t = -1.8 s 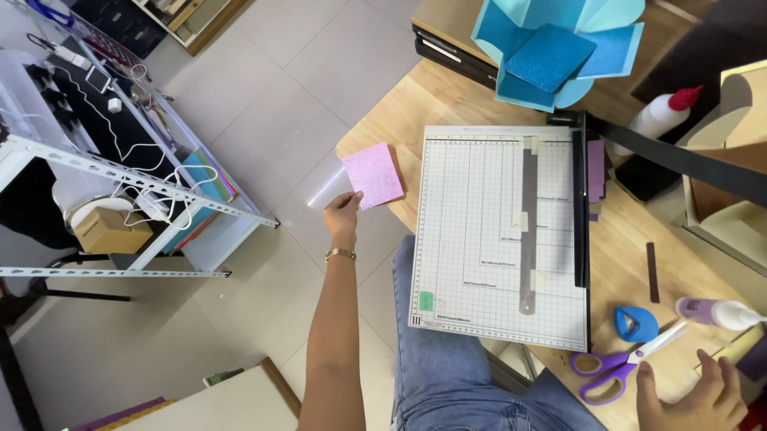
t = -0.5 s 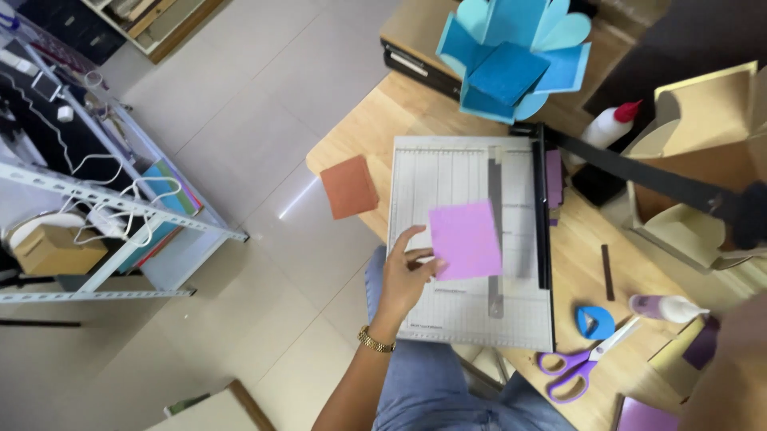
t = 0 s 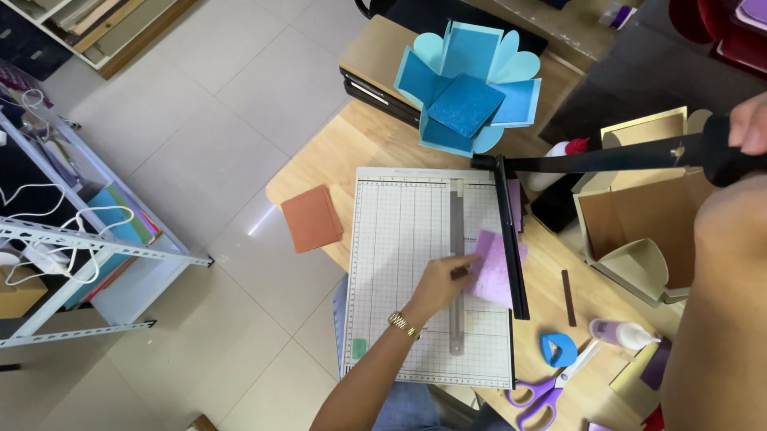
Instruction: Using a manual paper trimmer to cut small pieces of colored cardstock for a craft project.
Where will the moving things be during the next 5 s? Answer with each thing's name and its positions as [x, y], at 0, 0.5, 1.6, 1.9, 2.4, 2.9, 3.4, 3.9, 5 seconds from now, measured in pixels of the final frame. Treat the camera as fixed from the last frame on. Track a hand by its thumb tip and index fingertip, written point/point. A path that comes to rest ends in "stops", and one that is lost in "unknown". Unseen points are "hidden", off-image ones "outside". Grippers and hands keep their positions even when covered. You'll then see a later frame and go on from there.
purple cardstock square: [495, 268] [486, 203] [492, 200] [489, 200] [489, 202] [490, 204] [490, 200] [489, 204] [497, 196]
black paper trimmer blade arm: [659, 153] [656, 161] [666, 197] [662, 235] [647, 278] [664, 249] [616, 318] [520, 341] [656, 246]
left hand: [471, 278]/[481, 258] [472, 222]/[477, 206] [478, 212]/[475, 180] [477, 213]/[474, 181] [478, 215]/[474, 176] [477, 216]/[473, 177] [478, 213]/[473, 176] [479, 216]/[474, 178] [480, 216]/[484, 192]
right hand: [720, 208]/[747, 151] [729, 163]/[698, 182] [693, 273]/[762, 220] outside/[750, 319] outside/[713, 366] outside outside/[656, 411] outside outside

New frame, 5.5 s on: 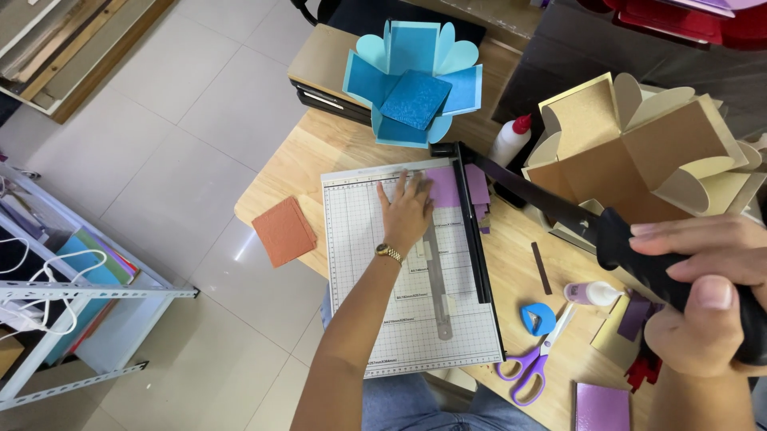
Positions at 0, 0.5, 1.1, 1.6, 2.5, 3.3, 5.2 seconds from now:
purple cardstock square: [451, 187] [451, 184] [451, 185] [453, 185] [459, 216] [508, 350] hidden
black paper trimmer blade arm: [585, 224] [589, 228] [585, 237] [528, 305] [608, 225] [592, 220] [592, 220]
left hand: [434, 202]/[433, 185] [438, 199]/[431, 176] [435, 195]/[432, 174] [439, 195]/[435, 175] [449, 232]/[454, 209] [490, 366]/[498, 339] [278, 258]/[277, 254]
right hand: [721, 268]/[686, 279] [720, 288]/[684, 289] [711, 310]/[676, 307] [560, 416]/[553, 401] [674, 273]/[720, 218] [514, 376]/[523, 330] [559, 381]/[594, 365]

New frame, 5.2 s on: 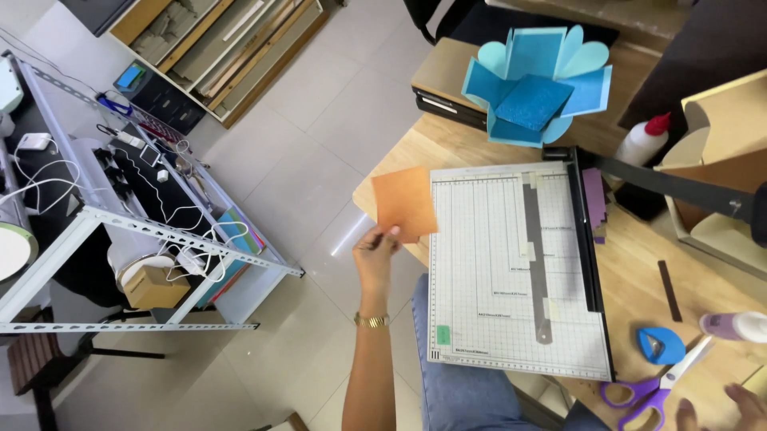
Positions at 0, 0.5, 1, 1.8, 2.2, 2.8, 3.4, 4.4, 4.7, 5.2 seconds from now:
embossed orange cardstock square: [405, 204] [542, 250] [580, 282] [572, 282] [528, 273] [559, 221] [579, 201] [572, 185] stops
black paper trimmer blade arm: [707, 196] [707, 196] [707, 196] [707, 196] [707, 196] [749, 159] [738, 166] stops
left hand: [396, 229]/[396, 226] [520, 289]/[511, 303] [517, 341]/[515, 297] [509, 321]/[513, 296] [484, 255]/[496, 243] [530, 197]/[524, 178] [552, 223]/[559, 201] [559, 200]/[543, 181] [557, 198]/[550, 172] [556, 197]/[547, 170]
right hand: [683, 402]/[733, 390] [624, 342]/[633, 307] [618, 328]/[624, 308] [611, 330]/[615, 311] outside outside outside outside outside outside

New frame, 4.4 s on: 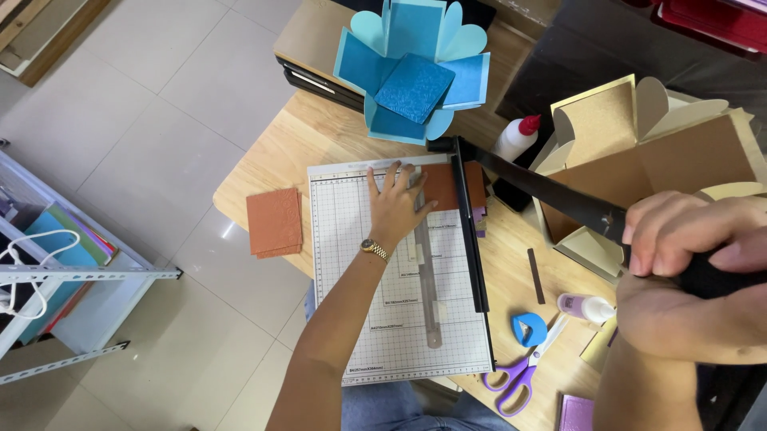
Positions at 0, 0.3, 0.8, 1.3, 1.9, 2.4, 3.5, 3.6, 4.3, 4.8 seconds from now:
black paper trimmer blade arm: [605, 219] [604, 219] [608, 222] [552, 288] [497, 306] [624, 290] [621, 293] [622, 287] [623, 270] [615, 272]
left hand: [440, 202]/[424, 181] [438, 200]/[430, 171] [437, 198]/[427, 167] [436, 197]/[427, 168] [442, 201]/[432, 170] [448, 226]/[454, 202] [431, 201]/[430, 167] [431, 201]/[432, 167] [440, 201]/[436, 172] [435, 201]/[427, 177]
right hand: outside/[688, 278] outside/[697, 274] outside/[721, 267] outside/[630, 416] [500, 428]/outside [750, 329]/[683, 326] [741, 338]/[684, 351] [740, 323]/[686, 343] [744, 292]/[686, 319] [740, 298]/[685, 330]

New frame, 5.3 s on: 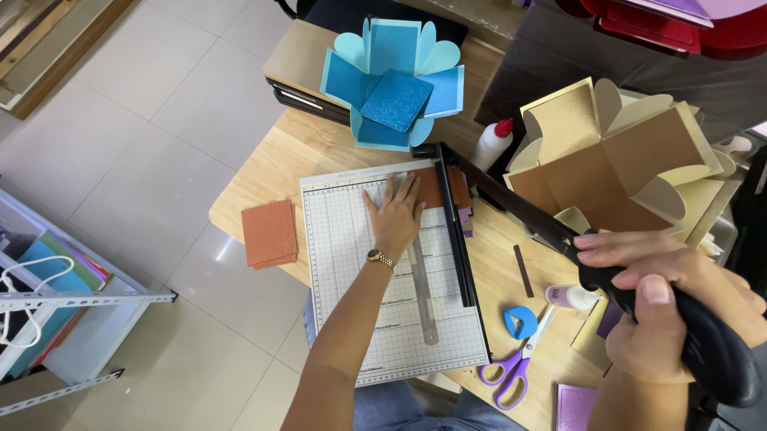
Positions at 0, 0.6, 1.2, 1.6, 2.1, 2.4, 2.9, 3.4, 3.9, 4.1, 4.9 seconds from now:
embossed orange cardstock square: [435, 188] [435, 187] [436, 188] [435, 186] [430, 189] [439, 200] [441, 204] [438, 193] [439, 193] [438, 192] [430, 195]
black paper trimmer blade arm: [566, 242] [566, 245] [564, 249] [520, 293] [506, 302] [582, 269] [584, 258] [583, 259] [584, 268] [557, 301] [533, 327]
left hand: [424, 200]/[418, 179] [424, 200]/[409, 168] [424, 201]/[416, 176] [426, 201]/[417, 176] [429, 202]/[421, 177] [443, 224]/[432, 209] [435, 221]/[432, 196] [423, 210]/[422, 185] stops
right hand: [667, 260]/[619, 289] [662, 272]/[619, 298] [654, 287]/[613, 309] [583, 428]/[564, 404] [532, 412]/[541, 419] [664, 293]/[627, 303] [678, 272]/[641, 291] [669, 276]/[641, 302] [675, 302]/[640, 313] [638, 398]/[608, 384] [570, 408]/[552, 371]

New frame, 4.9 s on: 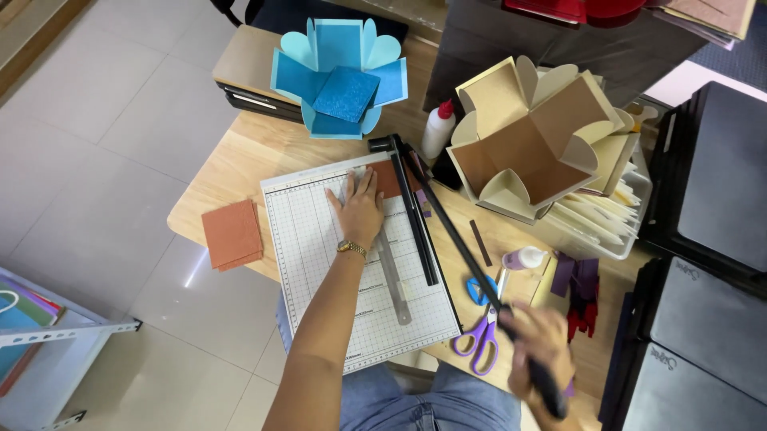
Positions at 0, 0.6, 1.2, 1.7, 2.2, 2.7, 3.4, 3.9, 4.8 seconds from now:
embossed orange cardstock square: [383, 180] [423, 246] [451, 338] [499, 371] [491, 373] [489, 358] [550, 372] [517, 378] [539, 349]
black paper trimmer blade arm: [482, 281] [496, 167] [505, 171] stops
stack of purple cardstock squares: [541, 360] [541, 360] [541, 360] [541, 360] [541, 360] [541, 360] [541, 360] [521, 357] [545, 347]
left hand: [381, 192]/[374, 170] [408, 259]/[410, 236] [435, 344]/[445, 341] [465, 373]/[475, 379] [462, 385]/[470, 389] [451, 355]/[453, 354] [458, 362]/[457, 354] [511, 408]/[512, 402] [515, 339]/[551, 339]
right hand: [517, 344]/[501, 317] [530, 166]/[546, 145] [560, 289]/[573, 280] outside/[520, 413] [519, 408]/[518, 411] [515, 397]/[518, 403] [519, 373]/[563, 364] [508, 378]/[543, 348] [536, 365]/[551, 348]

